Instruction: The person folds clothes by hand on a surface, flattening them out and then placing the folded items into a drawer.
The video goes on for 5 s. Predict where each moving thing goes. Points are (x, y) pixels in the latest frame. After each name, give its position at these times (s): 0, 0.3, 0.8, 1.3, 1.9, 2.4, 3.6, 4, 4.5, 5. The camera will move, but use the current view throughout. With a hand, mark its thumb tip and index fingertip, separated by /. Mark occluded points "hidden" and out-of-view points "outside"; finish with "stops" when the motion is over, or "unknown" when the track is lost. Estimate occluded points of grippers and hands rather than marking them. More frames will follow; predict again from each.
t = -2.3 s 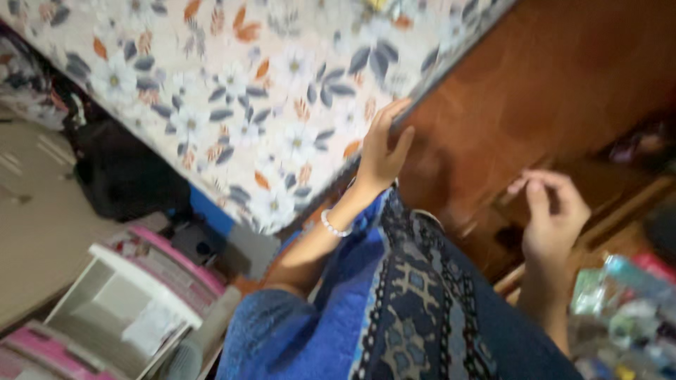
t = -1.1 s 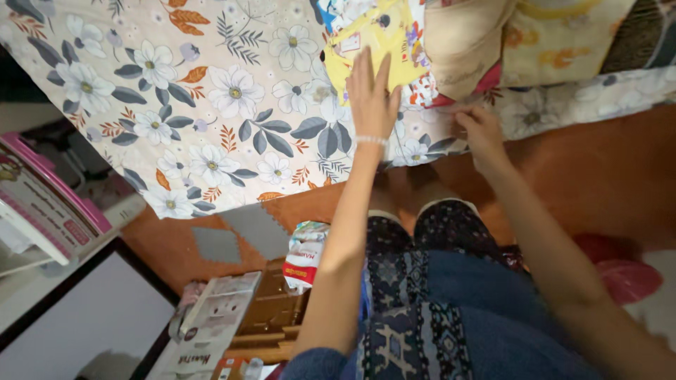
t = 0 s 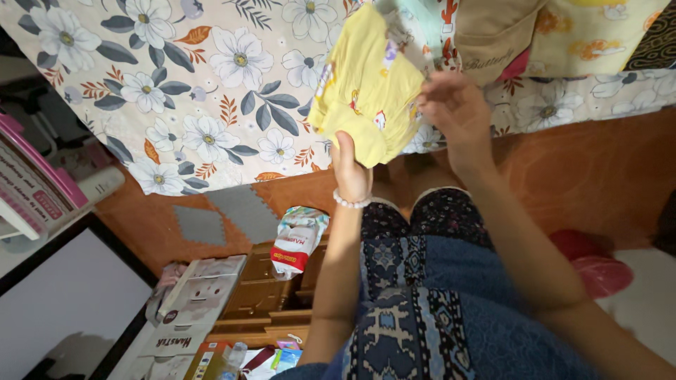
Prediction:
yellow printed baby shirt: (364, 90) (287, 108) (289, 68) (377, 47) (357, 23) (412, 40) (249, 139) stops
beige Butterfly shirt: (494, 37) (494, 37) (494, 37) (494, 37) (494, 37) (494, 37) (556, 134) (339, 184) (248, 144) (241, 115)
left hand: (338, 133)/(348, 108) (275, 151)/(279, 125) (281, 105)/(293, 86) (414, 84)/(418, 38) (355, 56)/(346, 30) (401, 74)/(422, 31) (463, 138)/(457, 106) (346, 158)/(363, 169) (208, 128)/(227, 117) (251, 136)/(240, 120)
right hand: (431, 105)/(436, 80) (419, 118)/(413, 113) (439, 111)/(432, 107) (451, 115)/(444, 112) (464, 112)/(458, 109) (481, 84)/(497, 79) (510, 179)/(537, 138) (336, 230)/(352, 175) (332, 132)/(334, 116) (306, 116)/(294, 98)

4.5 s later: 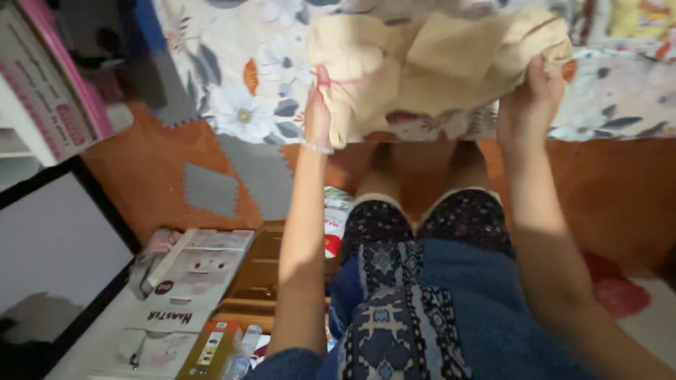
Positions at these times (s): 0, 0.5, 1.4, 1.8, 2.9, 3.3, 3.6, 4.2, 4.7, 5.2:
beige Butterfly shirt: (433, 69) (396, 50) (395, 65) hidden (403, 67) (399, 69) (398, 77) (415, 87) (402, 85) (406, 78)
left hand: (319, 72)/(333, 63) (355, 89)/(348, 67) (343, 75)/(341, 64) unknown
right hand: (532, 59)/(533, 39) (437, 61)/(431, 37) (444, 54)/(445, 24) unknown

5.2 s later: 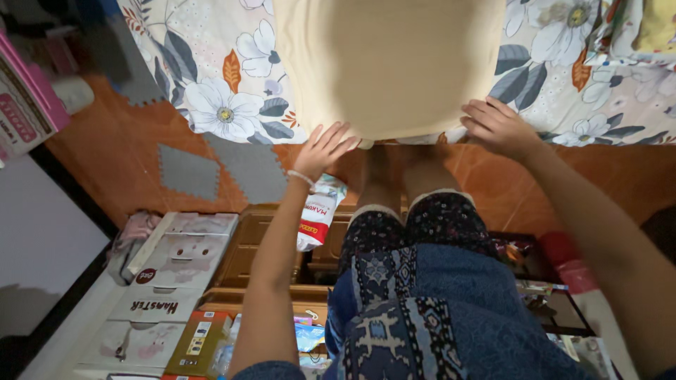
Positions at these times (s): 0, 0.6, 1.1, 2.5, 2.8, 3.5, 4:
beige Butterfly shirt: (391, 65) (389, 54) (384, 44) hidden (383, 64) (388, 56) (378, 70)
left hand: (339, 152)/(351, 133) (297, 63)/(301, 74) (309, 109)/(323, 78) unknown
right hand: (472, 133)/(465, 119) (482, 35)/(484, 33) (397, 93)/(398, 73) unknown

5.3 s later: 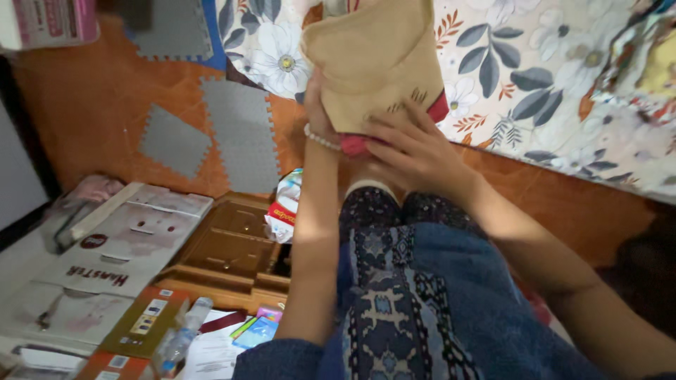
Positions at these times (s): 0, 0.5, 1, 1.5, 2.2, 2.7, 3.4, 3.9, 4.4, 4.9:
beige Butterfly shirt: (375, 72) (294, 191) outside outside outside outside (85, 61) outside outside outside
white plastic drawer with pink front: hidden hidden outside outside outside outside (179, 55) (94, 75) (94, 75) (92, 27)
left hand: (313, 68)/(341, 48) (257, 190)/(290, 156) outside/(16, 242) outside/(2, 165) outside outside (29, 108)/(65, 67) outside outside outside
right hand: (383, 157)/(376, 140) (331, 142)/(331, 139) (98, 82)/(113, 86) (189, 68)/(182, 78) (199, 49)/(196, 62) (334, 57)/(326, 67) (349, 90)/(345, 91) (383, 77)/(376, 63) (310, 48)/outside (274, 155)/(255, 26)

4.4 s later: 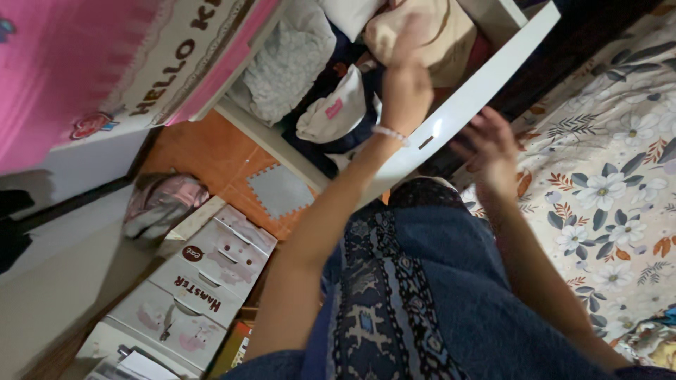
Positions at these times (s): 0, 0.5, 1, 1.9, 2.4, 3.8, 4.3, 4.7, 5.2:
beige Butterfly shirt: (425, 42) (439, 29) (433, 12) hidden hidden hidden hidden hidden hidden
white plastic drawer with pink front: (380, 90) (409, 86) (397, 70) outside outside outside outside hidden hidden
left hand: (418, 60)/(412, 20) (447, 59)/(462, 22) (246, 135)/(189, 138) (186, 30)/(48, 39) outside (165, 96)/(93, 58) (553, 274)/(602, 258) outside outside
right hand: (478, 136)/(481, 112) (449, 179)/(467, 118) (440, 158)/(449, 111) (304, 49)/outside outside (363, 118)/(354, 101) (512, 261)/(505, 244) (540, 341)/(537, 327) (637, 343)/(633, 330)

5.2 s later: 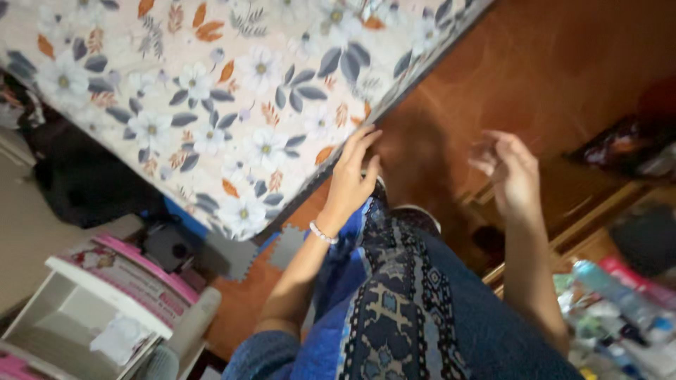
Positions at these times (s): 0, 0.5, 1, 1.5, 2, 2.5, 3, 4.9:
pale pink cartoon-print shirt: hidden outside outside outside (298, 160) (277, 194) (306, 138) (311, 149)
left hand: (376, 163)/(379, 135) (404, 116)/(401, 99) (432, 90)/(427, 74) (397, 122)/(394, 108) (287, 162)/(307, 137) (295, 196)/(298, 171) (277, 179)/(259, 171) (303, 147)/(293, 132)
right hand: (502, 145)/(488, 139) (425, 24)/(422, 20) (388, 6)/(400, 3) outside (344, 192)/(317, 157) (301, 185)/(290, 168) (366, 89)/(366, 62) (330, 122)/(321, 110)

